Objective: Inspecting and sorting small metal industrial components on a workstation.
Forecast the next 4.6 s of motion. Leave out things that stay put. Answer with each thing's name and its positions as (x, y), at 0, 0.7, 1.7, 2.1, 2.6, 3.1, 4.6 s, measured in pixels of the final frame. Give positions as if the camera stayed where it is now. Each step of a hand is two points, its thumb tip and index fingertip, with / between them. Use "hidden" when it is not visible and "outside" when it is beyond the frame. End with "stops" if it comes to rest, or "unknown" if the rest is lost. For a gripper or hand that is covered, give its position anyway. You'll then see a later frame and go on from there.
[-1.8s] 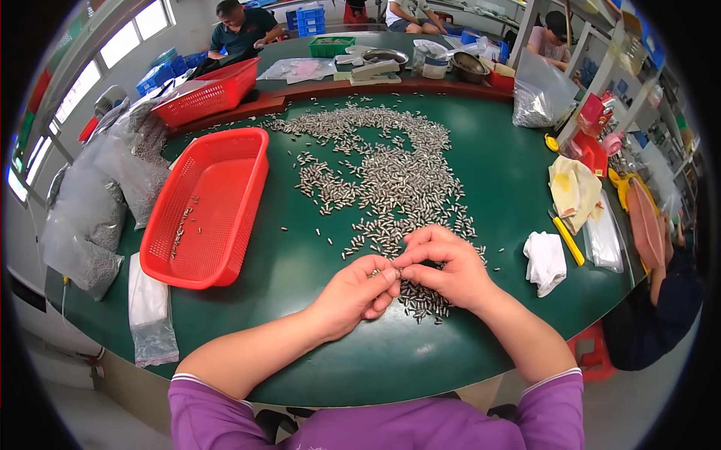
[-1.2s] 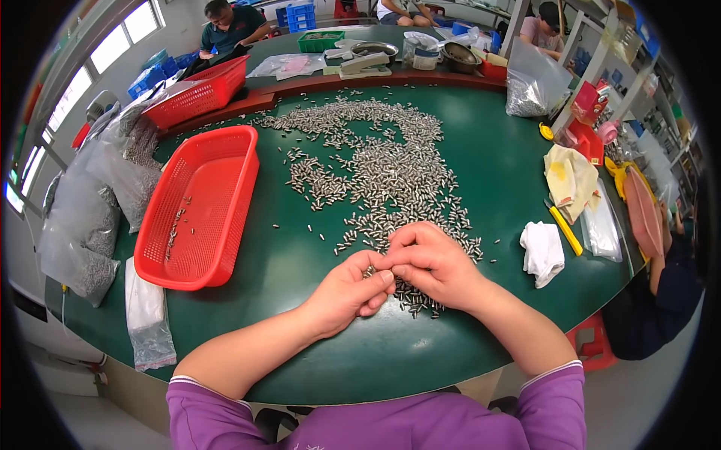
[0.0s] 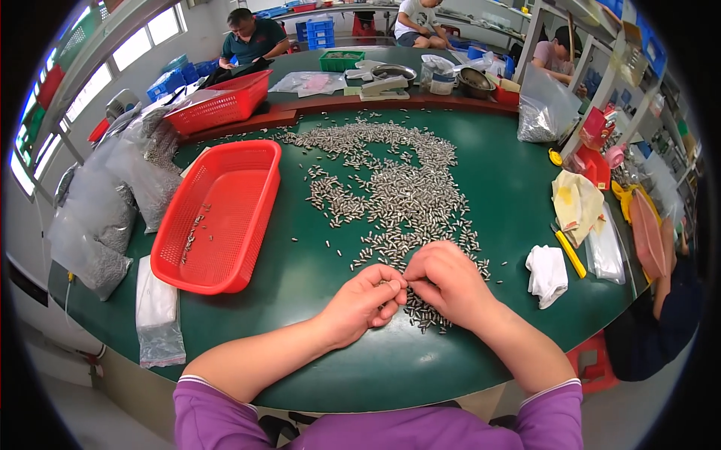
left hand: (396, 280)/(400, 281) (398, 284)/(401, 283) (384, 271)/(402, 283) (391, 278)/(401, 283) (396, 282)/(398, 282) (394, 279)/(399, 285) (395, 286)/(400, 282)
right hand: (413, 283)/(415, 276) (411, 284)/(408, 263) (440, 250)/(441, 244) (420, 270)/(423, 261) (411, 286)/(410, 271) (429, 258)/(425, 246) (411, 283)/(412, 274)

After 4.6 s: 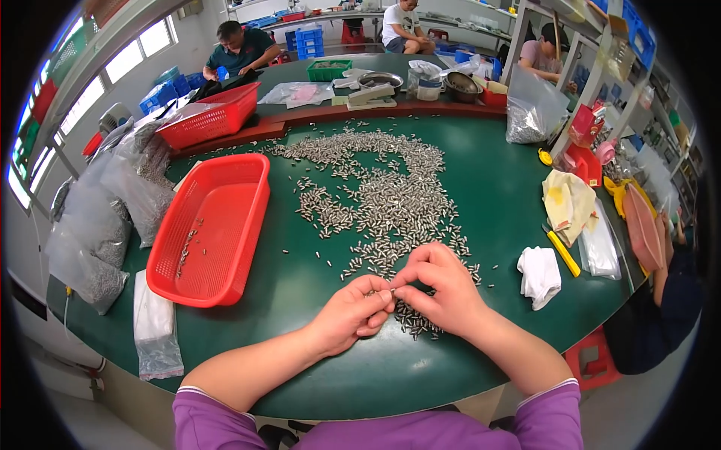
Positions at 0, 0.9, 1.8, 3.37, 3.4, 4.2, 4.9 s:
left hand: (386, 295)/(391, 291) (383, 288)/(390, 294) (375, 284)/(386, 294) (387, 296)/(390, 294) (387, 297)/(390, 294) (377, 283)/(390, 293) (384, 291)/(387, 290)
right hand: (401, 291)/(401, 282) (399, 296)/(396, 285) (439, 247)/(437, 238) (399, 297)/(392, 288) (399, 297)/(391, 289) (435, 267)/(436, 267) (401, 293)/(398, 276)

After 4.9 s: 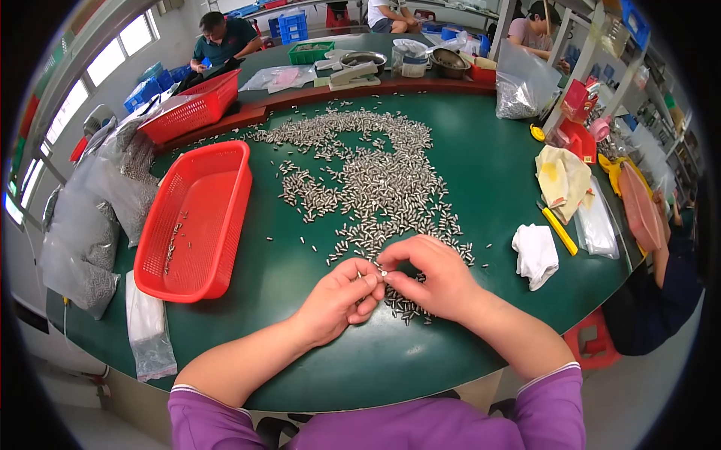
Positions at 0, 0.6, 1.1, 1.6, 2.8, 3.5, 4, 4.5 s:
handful of small metal pins: (360, 283) (362, 285) (363, 295) (355, 294) (345, 299) (358, 300) (358, 292) (361, 284)
left hand: (372, 277)/(376, 275) (374, 280)/(379, 280) (367, 270)/(378, 282) (355, 270)/(366, 279) (357, 273)/(364, 276) (372, 277)/(379, 280) (359, 268)/(377, 281) (375, 280)/(377, 279)
right hand: (390, 277)/(385, 260) (387, 281)/(382, 262) (433, 215)/(427, 208) (413, 244)/(413, 240) (375, 284)/(372, 273) (402, 253)/(391, 243) (423, 238)/(426, 233) (388, 281)/(385, 269)

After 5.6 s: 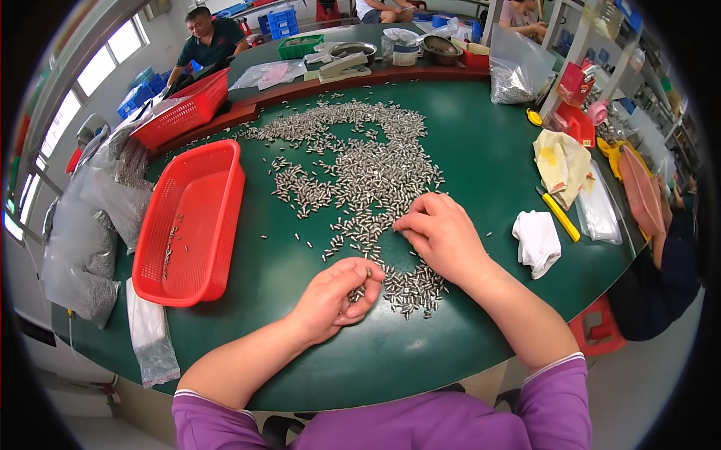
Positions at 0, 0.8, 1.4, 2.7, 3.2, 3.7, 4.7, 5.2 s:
handful of small metal pins: (357, 292) (357, 293) (359, 295) (357, 281) (358, 294) (357, 292) (245, 206) (183, 226)
left hand: (365, 266)/(380, 275) (369, 275)/(376, 271) (370, 271)/(375, 274) (371, 273)/(374, 272) (367, 268)/(378, 275) (364, 262)/(379, 275) (231, 175)/(245, 186) (178, 213)/(181, 209)
right hand: (409, 234)/(403, 226) (388, 272)/(382, 258) (400, 251)/(387, 223) (386, 274)/(385, 264) (392, 254)/(385, 247) (394, 252)/(387, 243) (399, 233)/(394, 226) (387, 243)/(384, 236)

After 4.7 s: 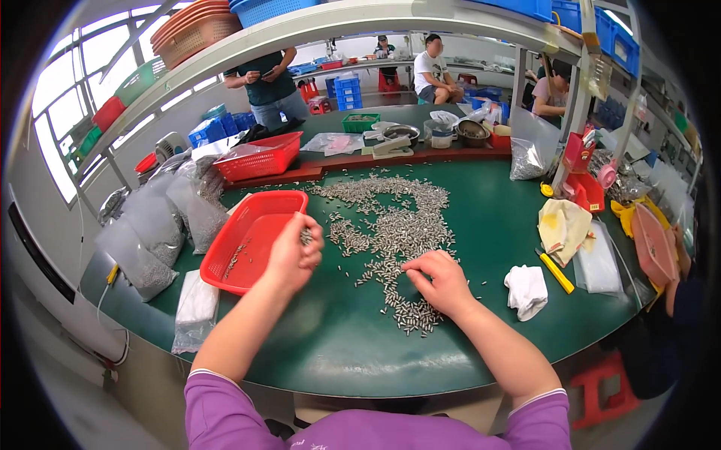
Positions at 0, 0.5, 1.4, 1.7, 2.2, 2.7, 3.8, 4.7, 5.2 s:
handful of small metal pins: (305, 236) (251, 243) hidden hidden hidden hidden hidden hidden hidden
left hand: (299, 214)/(308, 223) (251, 232)/(251, 231) (517, 305)/(534, 281) (504, 305)/(515, 285) (517, 302)/(517, 298) (518, 309)/(517, 306) (196, 375)/(186, 379) outside (379, 295)/(391, 153)
right hand: (411, 273)/(408, 268) (401, 279)/(400, 274) (524, 300)/(522, 295) (515, 305)/(525, 290) (523, 298)/(530, 302) (530, 307)/(534, 309) (562, 310)/(565, 302) stops

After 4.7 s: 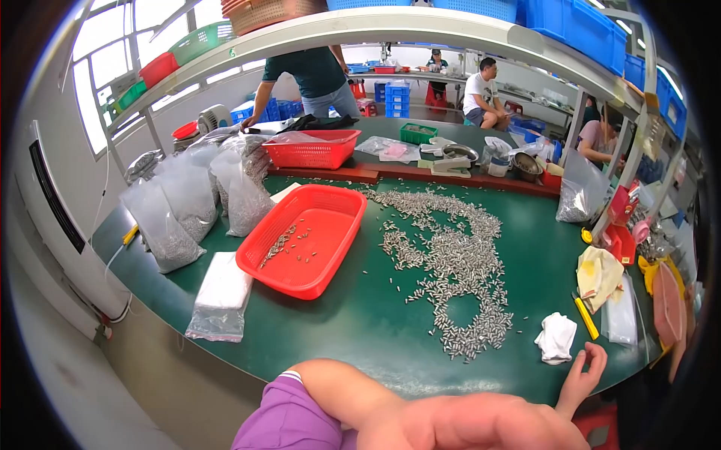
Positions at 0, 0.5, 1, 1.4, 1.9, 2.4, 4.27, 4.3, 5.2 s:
left hand: outside (528, 327)/(525, 188) (476, 214)/(466, 173) (474, 215)/(462, 169) (501, 295)/(498, 257) outside outside outside (484, 231)/(470, 186)

